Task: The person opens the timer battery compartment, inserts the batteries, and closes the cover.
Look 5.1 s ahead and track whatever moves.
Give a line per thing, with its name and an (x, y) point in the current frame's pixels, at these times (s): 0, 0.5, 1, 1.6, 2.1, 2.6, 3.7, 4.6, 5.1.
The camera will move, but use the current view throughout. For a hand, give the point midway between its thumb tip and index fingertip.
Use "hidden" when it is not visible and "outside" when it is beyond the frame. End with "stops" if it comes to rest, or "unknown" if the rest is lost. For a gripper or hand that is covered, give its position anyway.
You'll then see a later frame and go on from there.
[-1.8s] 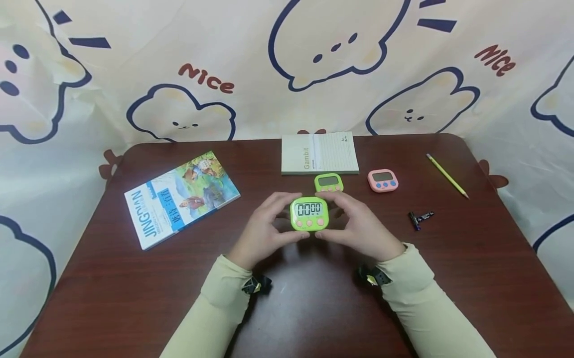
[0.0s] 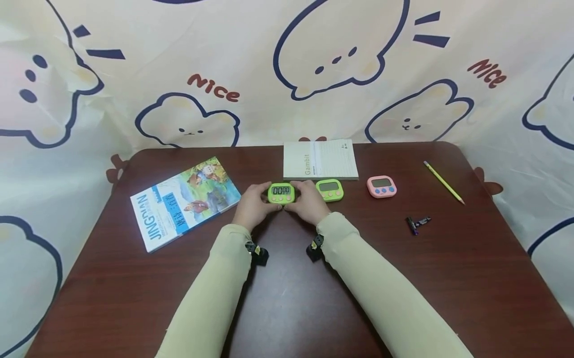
left hand: (270, 194) (270, 194) (270, 194) (269, 194) (268, 194) (269, 194) (284, 184) (319, 189) (319, 190)
right hand: (282, 194) (284, 190) (284, 190) (285, 193) (286, 195) (287, 195) (319, 178) (332, 187) (332, 190)

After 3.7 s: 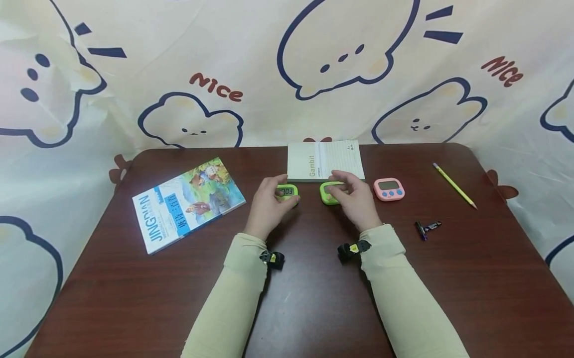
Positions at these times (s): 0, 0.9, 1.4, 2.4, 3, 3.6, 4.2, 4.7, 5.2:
green digital timer: (333, 192) (334, 191) (333, 193) (323, 195) (324, 213) (327, 215) stops
left hand: (287, 186) (323, 191) (323, 192) (313, 196) (316, 216) (317, 215) (318, 220) (316, 226) (312, 223)
right hand: (324, 180) (337, 190) (337, 192) (327, 199) (330, 217) stops

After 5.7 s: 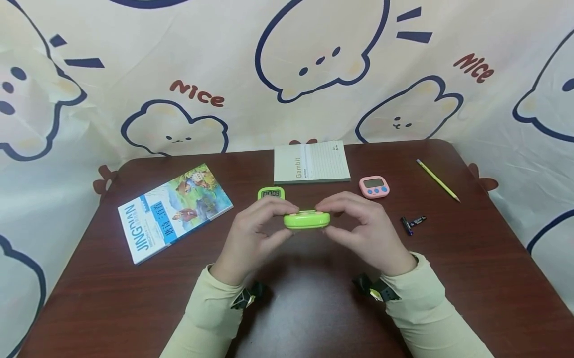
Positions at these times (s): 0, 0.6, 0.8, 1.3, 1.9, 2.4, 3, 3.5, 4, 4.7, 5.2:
green digital timer: (307, 220) (311, 217) (313, 216) (311, 221) (315, 228) (317, 227) (303, 217) (294, 212) stops
green battery cover: hidden (312, 211) (312, 205) (311, 207) (316, 214) (319, 209) (330, 200) (334, 230) (336, 255) (337, 259) (336, 261)
left hand: (293, 223) (295, 219) (297, 219) (300, 223) (308, 230) (309, 230) (291, 220) (286, 216) (287, 216) unknown
right hand: (313, 221) (317, 219) (319, 216) (317, 216) (310, 215) (312, 210) (330, 203) (334, 229) (332, 254) (342, 256) (367, 246)

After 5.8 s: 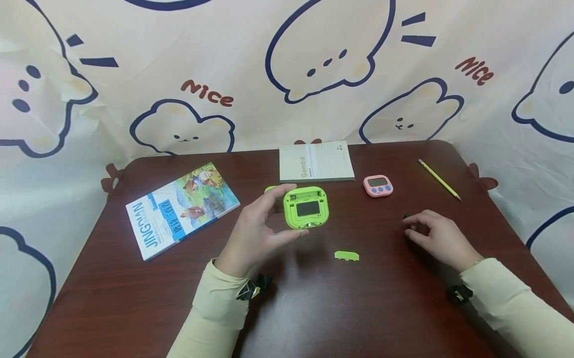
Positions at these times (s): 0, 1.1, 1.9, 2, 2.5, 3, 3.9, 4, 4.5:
black battery: hidden (426, 216) (406, 210) (403, 210) (382, 205) (360, 199) (315, 197) stops
right hand: (400, 229) (420, 221) (402, 213) (400, 213) (380, 208) (361, 202) (324, 199) stops

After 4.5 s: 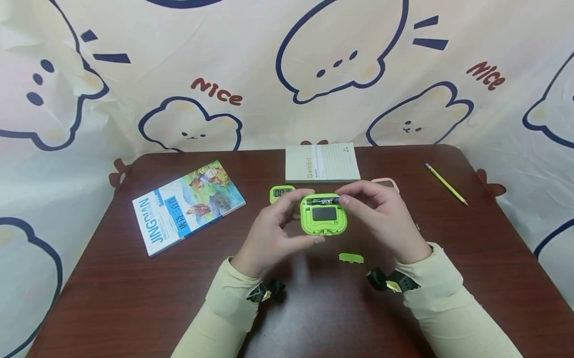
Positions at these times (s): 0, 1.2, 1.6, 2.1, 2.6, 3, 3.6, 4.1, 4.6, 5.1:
green battery cover: (351, 258) (351, 258) (351, 258) (351, 258) (351, 257) (341, 235) (336, 214) (330, 190) (329, 203) (328, 202)
right hand: (333, 198) (332, 207) (338, 225) (346, 250) (352, 260) (344, 236) (337, 202) (335, 188) (330, 197) (327, 200)

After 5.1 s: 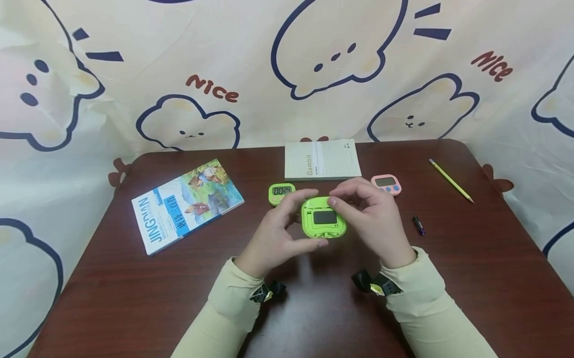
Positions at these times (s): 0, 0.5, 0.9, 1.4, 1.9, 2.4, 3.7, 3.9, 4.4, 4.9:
green digital timer: (324, 217) (314, 211) (314, 212) (315, 214) (313, 210) (314, 209) (315, 202) stops
green battery cover: (321, 202) (313, 195) (313, 196) (315, 199) (311, 195) (313, 194) hidden hidden hidden hidden
left hand: (317, 218) (307, 214) (307, 216) (309, 218) (304, 211) (304, 211) (298, 208) (297, 206) (298, 208) (305, 205)
right hand: (324, 198) (314, 213) (315, 215) (315, 217) (314, 214) (314, 210) (317, 203) (321, 199) stops

